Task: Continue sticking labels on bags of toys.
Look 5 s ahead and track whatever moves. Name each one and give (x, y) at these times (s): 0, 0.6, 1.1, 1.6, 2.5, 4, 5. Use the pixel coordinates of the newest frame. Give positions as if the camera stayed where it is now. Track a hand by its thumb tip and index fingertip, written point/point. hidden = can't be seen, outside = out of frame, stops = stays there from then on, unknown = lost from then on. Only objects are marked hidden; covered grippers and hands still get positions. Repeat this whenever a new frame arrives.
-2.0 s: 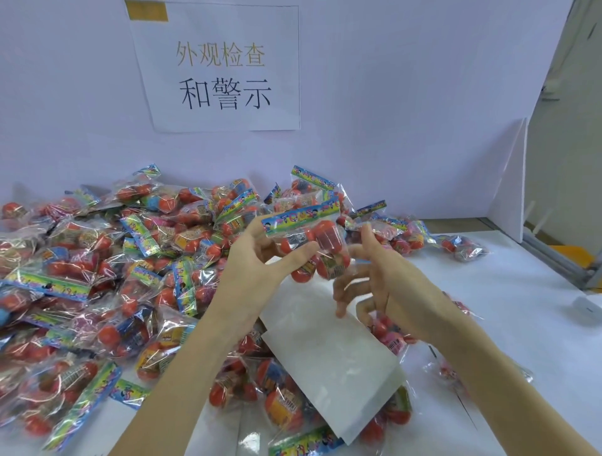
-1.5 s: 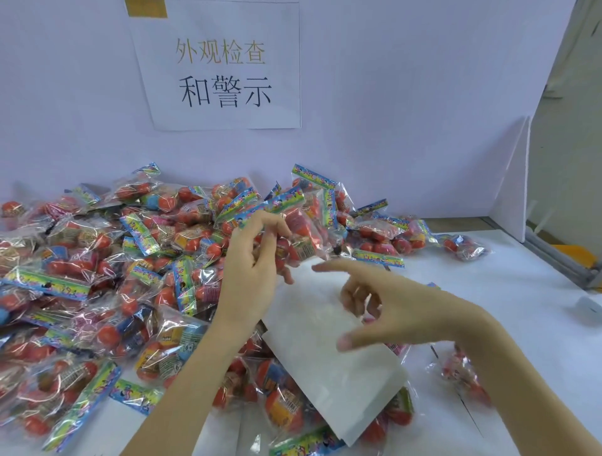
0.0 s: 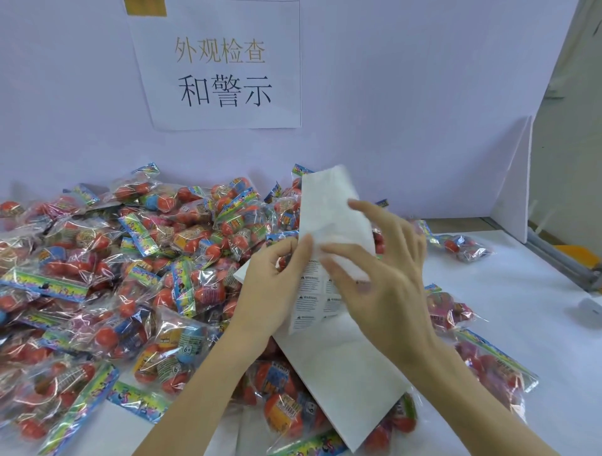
clear bag of red toy eggs: (282, 249) (293, 248) (285, 249) (280, 264) (277, 252) (307, 219) (300, 217)
white sheet of warning labels: (329, 249) (335, 261) (331, 264) (315, 269) (328, 326) stops
small white warning sticker: hidden hidden hidden hidden (359, 223) (345, 236) (326, 239)
left hand: (313, 232)/(312, 267) (323, 247)/(321, 270) (308, 239)/(301, 274) (293, 243)/(293, 268) (259, 207)/(286, 263) (316, 249)/(320, 212) (318, 241)/(311, 211)
right hand: (330, 254)/(330, 244) (328, 263)/(335, 256) (331, 261)/(331, 263) (324, 269)/(325, 268) (371, 230)/(364, 234) (354, 240)/(360, 217) (355, 239)/(372, 213)

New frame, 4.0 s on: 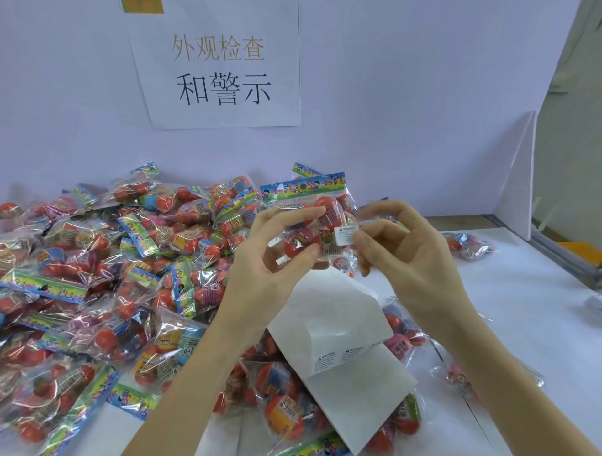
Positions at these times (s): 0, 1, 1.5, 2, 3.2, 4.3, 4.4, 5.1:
clear bag of red toy eggs: (307, 218) (300, 216) (319, 229) (315, 222) (313, 255) (319, 234) (449, 151) hidden
small white warning sticker: (346, 235) (327, 238) (344, 250) (334, 251) (344, 249) (360, 230) hidden hidden
clear bag of red toy eggs: (452, 311) (452, 311) (452, 311) (452, 311) (452, 311) (452, 311) (452, 311) (399, 278)
left hand: (316, 248)/(321, 211) (318, 241)/(312, 210) (338, 248)/(329, 211) (325, 247)/(321, 208) (292, 217)/(289, 239) (254, 202)/(273, 223) (231, 197)/(261, 222) (269, 214)/(294, 254)
right hand: (355, 239)/(361, 216) (356, 238)/(374, 212) (337, 243)/(340, 259) (344, 240)/(324, 248) (359, 230)/(349, 272) (347, 234)/(355, 273) (441, 188)/(421, 198) (406, 303)/(390, 283)

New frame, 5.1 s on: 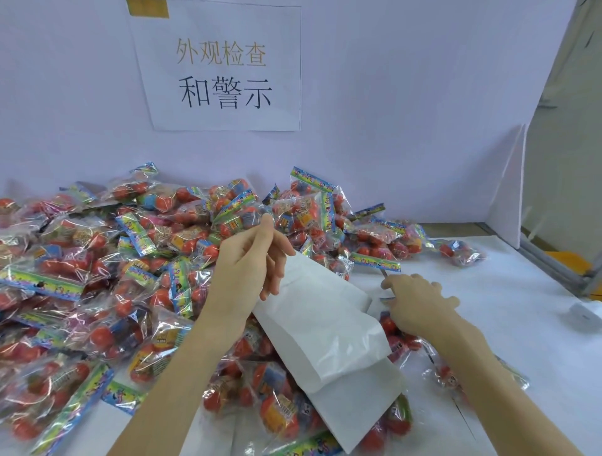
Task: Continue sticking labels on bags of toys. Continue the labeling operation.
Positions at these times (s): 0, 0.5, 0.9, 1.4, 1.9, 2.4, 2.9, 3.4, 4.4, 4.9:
clear bag of red toy eggs: (393, 282) (372, 255) (329, 250) (335, 255) (344, 276) (340, 270) (335, 270) (343, 266) (337, 226) (327, 240)
left hand: (269, 216)/(292, 256) (326, 272)/(325, 249) (336, 280)/(315, 244) (319, 249)/(309, 232) (304, 236)/(317, 246) (308, 237)/(310, 240) (291, 224)/(304, 243) (309, 242)/(312, 240) (324, 270)/(307, 234) (303, 231)/(309, 255)
right hand: (399, 307)/(384, 287) (353, 249)/(353, 231) (356, 232)/(359, 217) (377, 220)/(357, 234) (366, 227)/(360, 228) (361, 234)/(358, 263) (364, 232)/(344, 238) (384, 218)/(345, 241) (371, 229)/(356, 251) (359, 235)/(343, 259)

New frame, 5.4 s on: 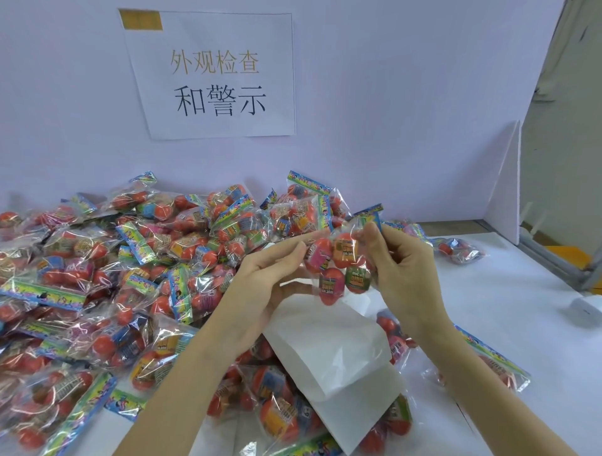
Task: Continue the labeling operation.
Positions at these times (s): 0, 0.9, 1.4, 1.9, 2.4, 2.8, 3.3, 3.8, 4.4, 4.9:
clear bag of red toy eggs: (340, 263) (308, 256) (306, 272) (312, 266) (289, 253) (310, 230) (310, 229) (335, 225) (319, 231) (323, 230)
left hand: (305, 245)/(326, 232) (314, 244)/(296, 216) (287, 229)/(290, 248) (281, 229)/(292, 241) (256, 221)/(266, 226) (272, 227)/(277, 243) (280, 226)/(293, 236) (290, 226)/(283, 230) (317, 259)/(295, 234) (301, 248)/(303, 233)
right hand: (371, 224)/(371, 263) (336, 257)/(327, 276) (350, 237)/(337, 266) (354, 237)/(345, 232) (315, 274)/(315, 273) (340, 255)/(330, 248) (347, 231)/(331, 257) (337, 247)/(336, 227) (341, 245)/(329, 264) (347, 239)/(332, 259)

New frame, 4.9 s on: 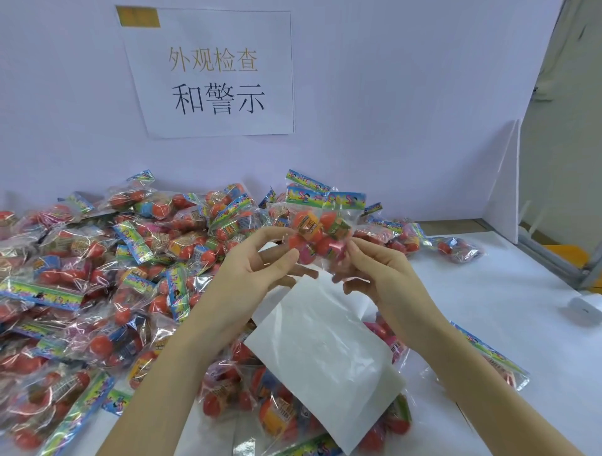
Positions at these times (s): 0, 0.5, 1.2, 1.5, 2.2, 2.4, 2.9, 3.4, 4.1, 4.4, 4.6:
white sheet of warning labels: (320, 355) (320, 355) (320, 355) (320, 355) (315, 318) (317, 296) (331, 281) (301, 284) (305, 296) (301, 291) (298, 292)
clear bag of red toy eggs: (322, 228) (336, 262) (314, 260) (298, 243) (276, 234) (280, 217) (305, 235) (257, 223) (290, 235) stops
left hand: (300, 247)/(302, 232) (302, 244)/(314, 263) (292, 238)/(309, 247) (270, 227)/(285, 234) (253, 220)/(268, 215) (283, 234)/(294, 218) (344, 300)/(332, 234) (300, 249)/(267, 206) (322, 269)/(307, 254) (305, 253)/(301, 257) (303, 250)/(299, 259)
right hand: (347, 238)/(332, 257) (355, 235)/(350, 256) (345, 245)/(327, 250) (327, 259)/(317, 266) (323, 307)/(312, 296) (322, 275)/(325, 258) (354, 248)/(357, 234) (326, 262)/(331, 237) (334, 253)/(335, 271) (330, 259)/(328, 246) (336, 255)/(329, 247)

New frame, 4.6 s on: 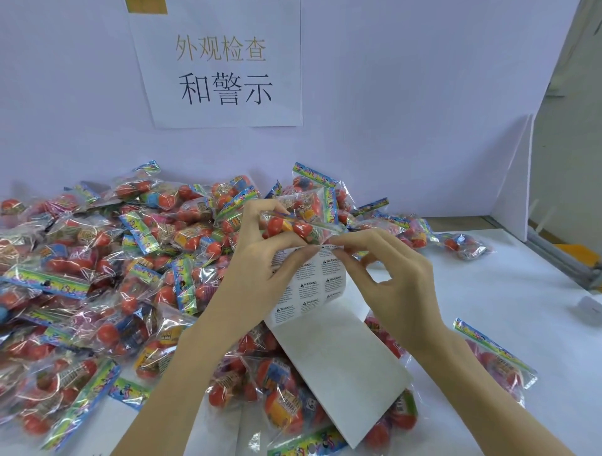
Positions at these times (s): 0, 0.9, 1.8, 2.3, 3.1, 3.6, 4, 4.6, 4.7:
white sheet of warning labels: (306, 285) (328, 342) stops
clear bag of red toy eggs: (299, 228) (265, 194) (314, 230) (314, 230) (317, 228) (314, 225) (342, 210) hidden hidden
small white warning sticker: (326, 248) (326, 262) (330, 253) (330, 255) (330, 254) (328, 246) (362, 229) hidden hidden
left hand: (311, 243)/(306, 252) (273, 220)/(272, 184) (312, 251)/(315, 212) (321, 254)/(315, 218) (323, 247)/(317, 223) (325, 251)/(315, 213) (308, 222)/(276, 182) (290, 237)/(301, 252) (291, 238)/(303, 252)
right hand: (344, 249)/(337, 241) (337, 253)/(336, 257) (340, 248)/(338, 249) (339, 251)/(337, 251) (332, 247)/(337, 270) (344, 237)/(318, 262) (355, 222)/(343, 235) (369, 277)/(352, 257) (378, 291)/(359, 261)

